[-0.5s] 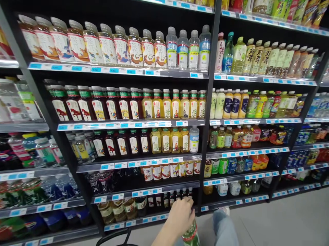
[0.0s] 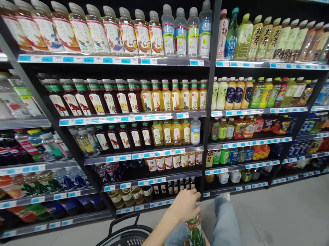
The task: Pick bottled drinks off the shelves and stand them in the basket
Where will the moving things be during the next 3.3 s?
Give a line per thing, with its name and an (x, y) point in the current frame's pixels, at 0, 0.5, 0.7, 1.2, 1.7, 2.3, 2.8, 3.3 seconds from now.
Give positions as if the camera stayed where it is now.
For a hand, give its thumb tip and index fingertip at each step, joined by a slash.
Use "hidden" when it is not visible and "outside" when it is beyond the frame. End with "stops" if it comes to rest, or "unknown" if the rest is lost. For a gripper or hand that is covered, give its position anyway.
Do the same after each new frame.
green-label drink bottle: (194, 229) (200, 239) (198, 232) (199, 218) (194, 222) (188, 245) outside outside
left hand: (200, 208)/(198, 204) (204, 214)/(203, 207) (198, 201)/(198, 199) (194, 185)/(191, 190) (193, 193)/(193, 193) (173, 223)/(180, 214) outside/(161, 245) outside

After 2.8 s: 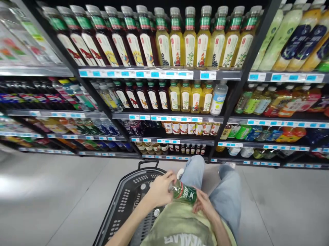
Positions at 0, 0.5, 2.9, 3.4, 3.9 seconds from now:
green-label drink bottle: (184, 193) (157, 195) (145, 188) stops
left hand: (167, 193)/(174, 187) (148, 196)/(147, 194) (158, 146)/(160, 141) unknown
right hand: (195, 192)/(191, 188) (196, 199)/(198, 194) unknown

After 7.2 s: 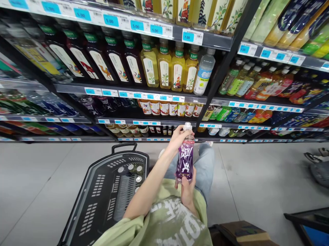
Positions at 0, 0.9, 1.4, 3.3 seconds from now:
purple-label drink bottle: (186, 156) (176, 167) (138, 183) hidden
left hand: (195, 130)/(189, 129) (183, 148)/(180, 144) (129, 175)/(126, 181) unknown

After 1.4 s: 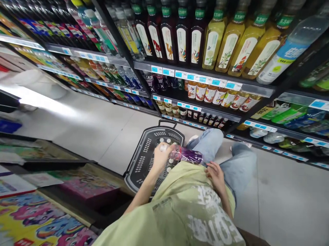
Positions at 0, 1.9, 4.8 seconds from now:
purple-label drink bottle: (184, 155) hidden (154, 138)

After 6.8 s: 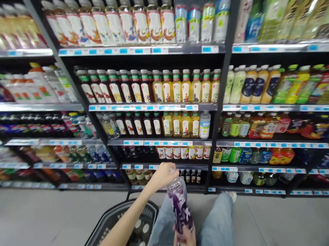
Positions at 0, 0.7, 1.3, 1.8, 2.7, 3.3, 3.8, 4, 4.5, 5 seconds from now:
purple-label drink bottle: (179, 204) (183, 209) (180, 207) (175, 217) outside outside (122, 244) (123, 242) (129, 242) (129, 242)
left hand: (177, 171)/(175, 175) (185, 176)/(184, 179) (177, 184)/(177, 185) (173, 192)/(170, 193) outside outside outside outside (130, 187)/(133, 186) (154, 139)/(156, 138)
right hand: (183, 222)/(174, 224) (193, 228)/outside (178, 229)/(189, 214) (192, 225)/outside (178, 240)/outside (176, 237)/outside (176, 236)/outside (176, 237)/outside (176, 239)/outside (177, 239)/outside

